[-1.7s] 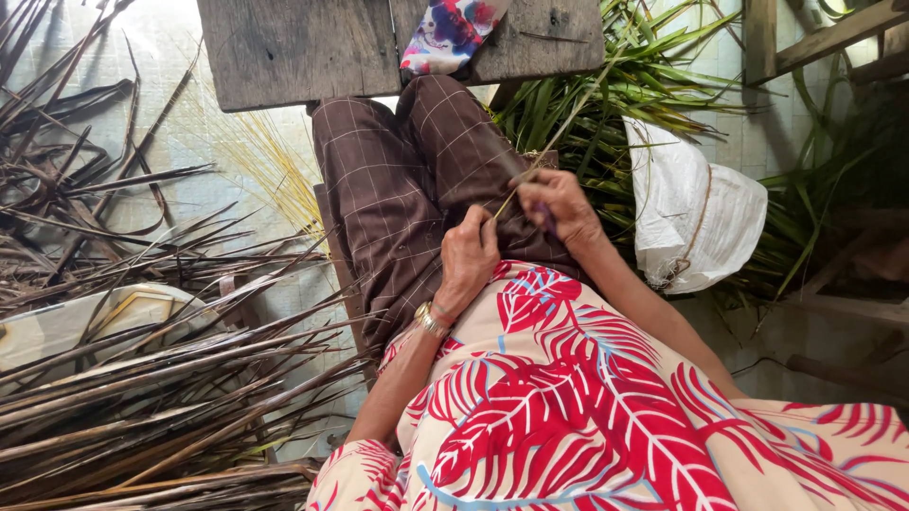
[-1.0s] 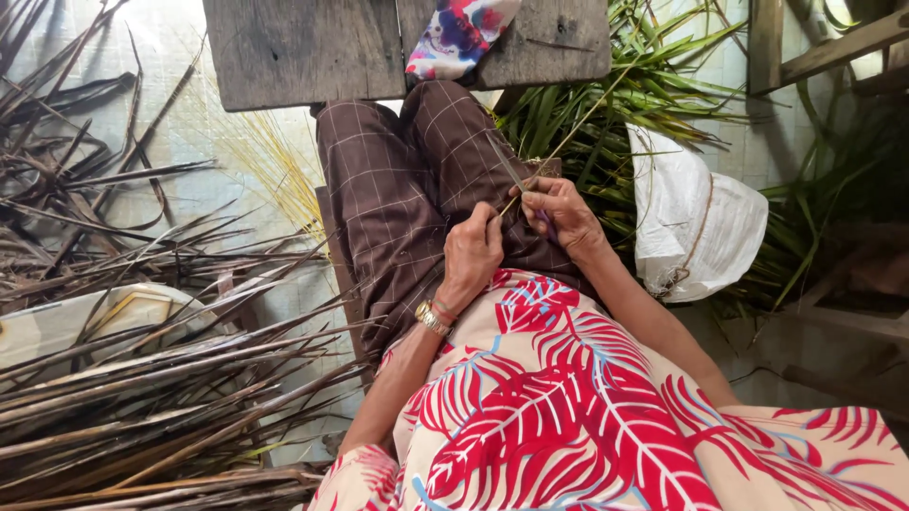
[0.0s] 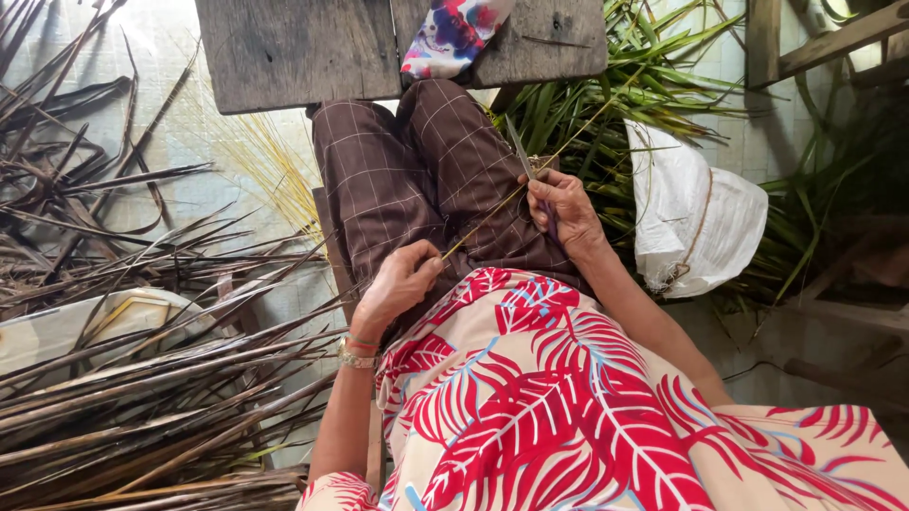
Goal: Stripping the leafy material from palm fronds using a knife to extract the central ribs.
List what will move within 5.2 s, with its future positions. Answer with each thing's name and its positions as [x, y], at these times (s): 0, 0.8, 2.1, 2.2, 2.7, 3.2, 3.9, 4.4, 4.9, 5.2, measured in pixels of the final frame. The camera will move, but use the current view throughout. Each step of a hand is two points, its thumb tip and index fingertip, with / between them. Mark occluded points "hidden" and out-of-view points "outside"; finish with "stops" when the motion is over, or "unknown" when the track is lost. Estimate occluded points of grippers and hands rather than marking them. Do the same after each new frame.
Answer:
purple-handled knife: [531, 175] [524, 187] [512, 194] [511, 194] [525, 180] [528, 178] [513, 187] [511, 187] [521, 182] [528, 174]
thin palm leaf rib: [514, 193] [520, 184] [504, 205] [503, 205] [507, 212] [504, 214] [508, 192] [503, 191] [505, 200] [500, 210]
left hand: [440, 263]/[444, 266] [498, 211]/[504, 218] [495, 217]/[500, 222] [494, 218]/[500, 223] [484, 240]/[489, 244] [464, 262]/[469, 262] [506, 202]/[506, 199] [504, 205]/[502, 203] [497, 213]/[495, 214] [479, 241]/[476, 240]
right hand: [528, 183]/[533, 183] [525, 193]/[529, 186] [517, 208]/[517, 197] [517, 209]/[517, 197] [526, 194]/[528, 186] [527, 188]/[531, 183] [515, 199]/[515, 188] [516, 199]/[518, 191] [523, 188]/[525, 184] [528, 181]/[530, 178]

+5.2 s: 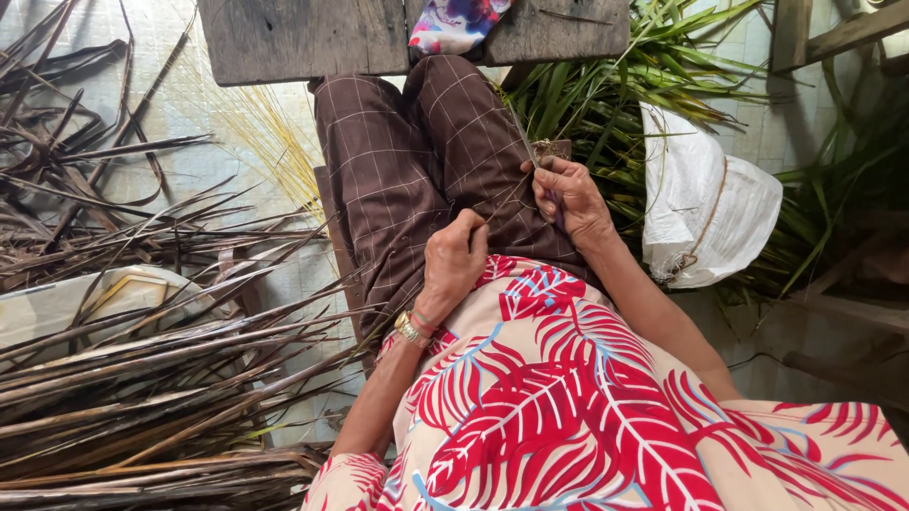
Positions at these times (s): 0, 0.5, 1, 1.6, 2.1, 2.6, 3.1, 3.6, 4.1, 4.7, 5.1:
purple-handled knife: [537, 162] [540, 164] [525, 175] [543, 162] [571, 151] [564, 168] [602, 170] [612, 168] [605, 172] [624, 152] [599, 182]
thin palm leaf rib: [507, 199] [502, 198] [514, 184] [512, 195] [520, 168] [545, 185] [557, 207] [563, 219] [562, 221] [573, 198] [583, 198]
left hand: [484, 231]/[481, 230] [470, 235]/[472, 239] [505, 197]/[510, 199] [482, 228]/[487, 231] [499, 190]/[500, 189] [536, 196]/[546, 205] [519, 236]/[528, 248] [521, 260]/[530, 271] [524, 264]/[532, 277] [558, 216]/[565, 216] [577, 202]/[581, 210]
right hand: [537, 169]/[539, 166] [539, 168]/[536, 164] [529, 186]/[530, 178] [543, 166]/[538, 162] [565, 157]/[559, 140] [567, 189]/[563, 169] [601, 191]/[590, 172] [610, 193]/[596, 175] [605, 194]/[594, 177] [618, 172]/[611, 156] [593, 200]/[588, 184]

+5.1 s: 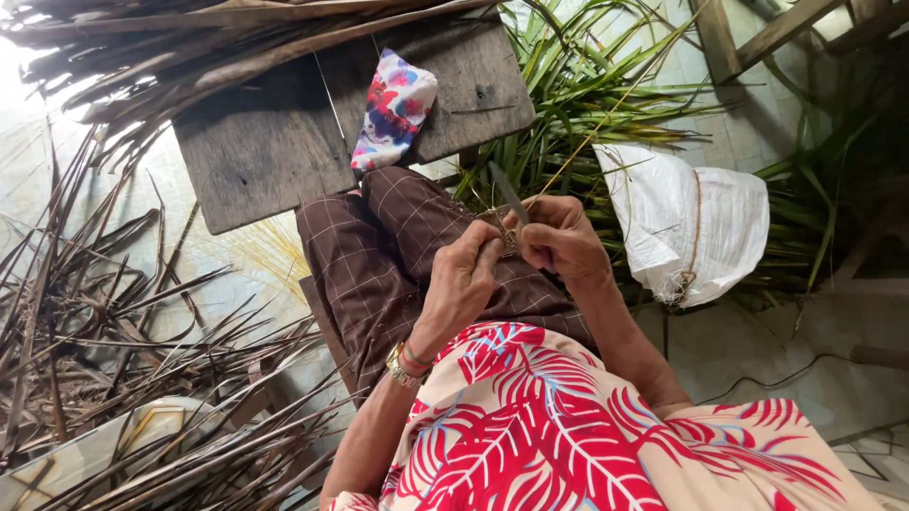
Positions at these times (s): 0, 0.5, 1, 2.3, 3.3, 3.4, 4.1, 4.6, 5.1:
purple-handled knife: [521, 216] [554, 190] [574, 170] [509, 220] [519, 207] [539, 192] [594, 148] [668, 116] [506, 211]
thin palm leaf rib: [507, 236] [501, 252] [489, 259] [495, 243] [489, 258] [487, 260] [488, 253] [468, 250] [472, 232]
left hand: [496, 243]/[502, 249] [471, 285]/[479, 291] [450, 298]/[456, 301] [490, 250]/[492, 257] [473, 283]/[479, 287] [470, 288]/[475, 293] [428, 325]/[430, 324] [392, 332]/[395, 333] [456, 243]/[455, 244]
right hand: [521, 233]/[513, 220] [556, 208]/[543, 194] [569, 186]/[558, 176] [510, 242]/[503, 231] [527, 215]/[515, 206] [535, 203]/[524, 193] [593, 146]/[579, 142] [673, 80]/[660, 83] [509, 218]/[500, 201]

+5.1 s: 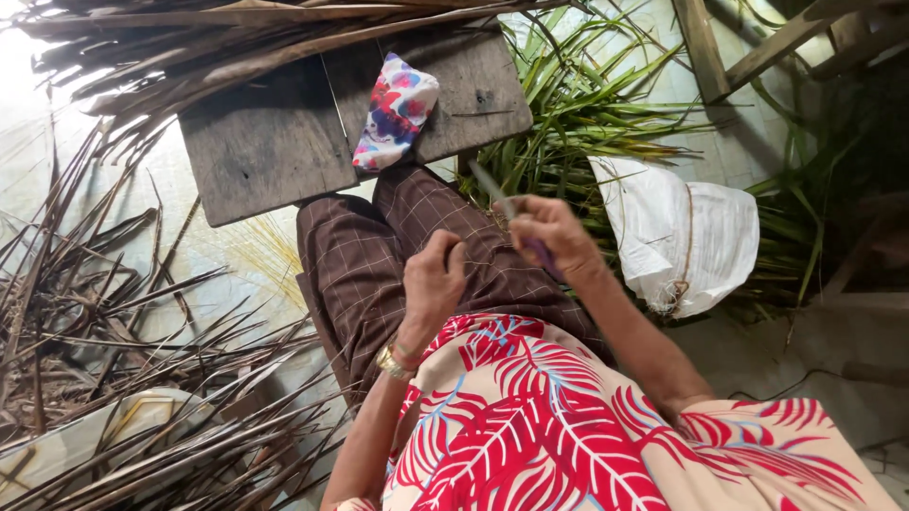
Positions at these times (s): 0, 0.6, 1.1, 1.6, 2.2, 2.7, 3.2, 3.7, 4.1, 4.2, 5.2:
purple-handled knife: [513, 217] [518, 208] [549, 193] [508, 238] [557, 208] [585, 185] [570, 194] [563, 207] [585, 182] [585, 181] [554, 228]
thin palm leaf rib: [479, 237] [481, 244] [478, 263] [485, 254] [480, 268] [479, 267] [505, 264] [511, 258] [505, 268] [505, 268] [529, 246]
left hand: [463, 247]/[462, 248] [471, 260]/[472, 265] [454, 290]/[455, 297] [474, 267]/[476, 274] [450, 300]/[452, 309] [429, 320]/[431, 317] [499, 286]/[497, 277] [501, 272]/[504, 281] [485, 292]/[491, 301] [483, 292]/[489, 302] [520, 258]/[524, 269]
right hand: [515, 224]/[507, 208] [516, 216]/[509, 207] [546, 190]/[535, 184] [508, 241]/[501, 235] [555, 199]/[540, 192] [585, 180]/[568, 173] [569, 195]/[558, 188] [565, 211]/[551, 202] [586, 186]/[571, 177] [591, 180]/[575, 172] [554, 241]/[546, 223]

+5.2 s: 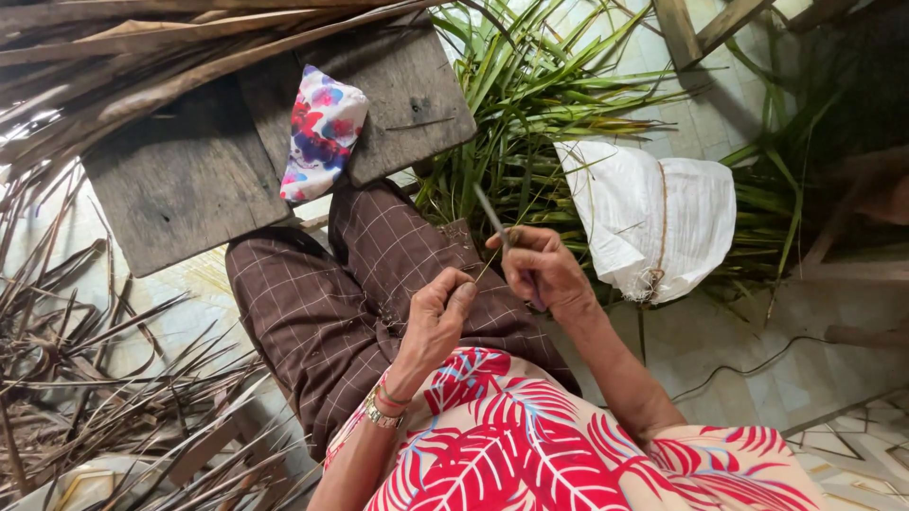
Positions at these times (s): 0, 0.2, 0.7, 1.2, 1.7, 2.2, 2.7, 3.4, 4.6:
purple-handled knife: [508, 246] [528, 224] [517, 241] [497, 269] [521, 243] [557, 208] [498, 268] [507, 260] [523, 234]
thin palm leaf rib: [483, 270] [485, 272] [489, 280] [484, 275] [487, 283] [481, 290] [481, 284] [483, 286] [475, 287]
left hand: [472, 286]/[479, 298] [471, 293]/[478, 305] [477, 293]/[485, 306] [479, 288]/[484, 287] [480, 294]/[484, 299] [464, 311]/[469, 314] [473, 295]/[476, 299] [472, 298]/[478, 307] [457, 311]/[459, 313]
right hand: [510, 259]/[500, 241] [530, 235]/[518, 223] [521, 257]/[509, 240] [503, 284]/[493, 270] [522, 257]/[509, 243] [558, 214]/[543, 203] [505, 281]/[496, 261] [512, 270]/[501, 256] [524, 245]/[511, 230]

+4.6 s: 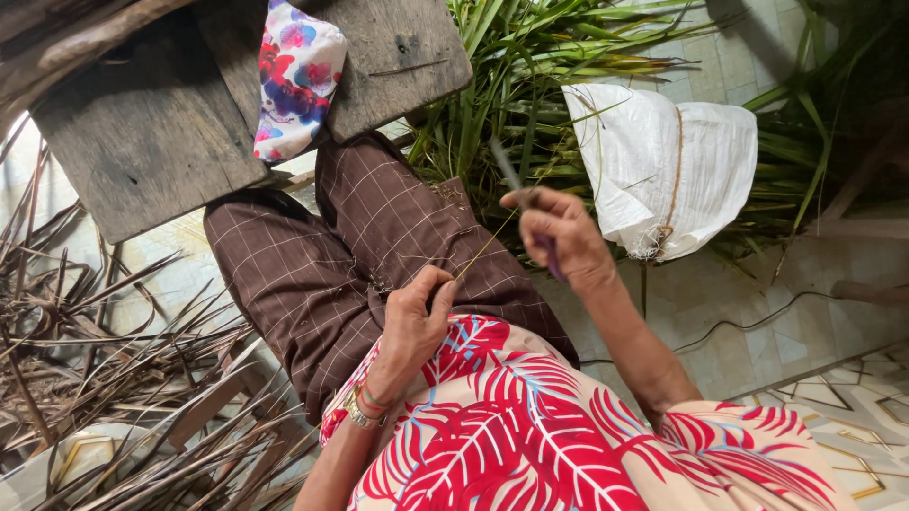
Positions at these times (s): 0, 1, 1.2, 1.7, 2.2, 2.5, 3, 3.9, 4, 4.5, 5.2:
purple-handled knife: [524, 203] [511, 219] [511, 219] [525, 208] [547, 184] [550, 178] [569, 163] [540, 179] [530, 176] [540, 181] [517, 159]
thin palm leaf rib: [472, 261] [473, 265] [473, 267] [474, 271] [475, 275] [474, 276] [472, 276] [469, 277] [469, 278] [446, 239] [477, 213]
left hand: [452, 286]/[455, 289] [458, 285]/[459, 291] [460, 286]/[461, 293] [461, 292]/[461, 301] [456, 300]/[458, 305] [456, 305]/[458, 309] [446, 310]/[447, 315] [449, 313]/[448, 317] [452, 317]/[452, 320] [432, 269]/[436, 268] [464, 235]/[471, 239]
right hand: [525, 216]/[511, 198] [514, 228]/[502, 217] [515, 228]/[501, 217] [528, 213]/[512, 204] [548, 191]/[534, 183] [552, 183]/[539, 176] [570, 165]/[556, 160] [541, 180]/[528, 172] [538, 170]/[526, 162] [532, 171]/[533, 168] [515, 156]/[511, 161]

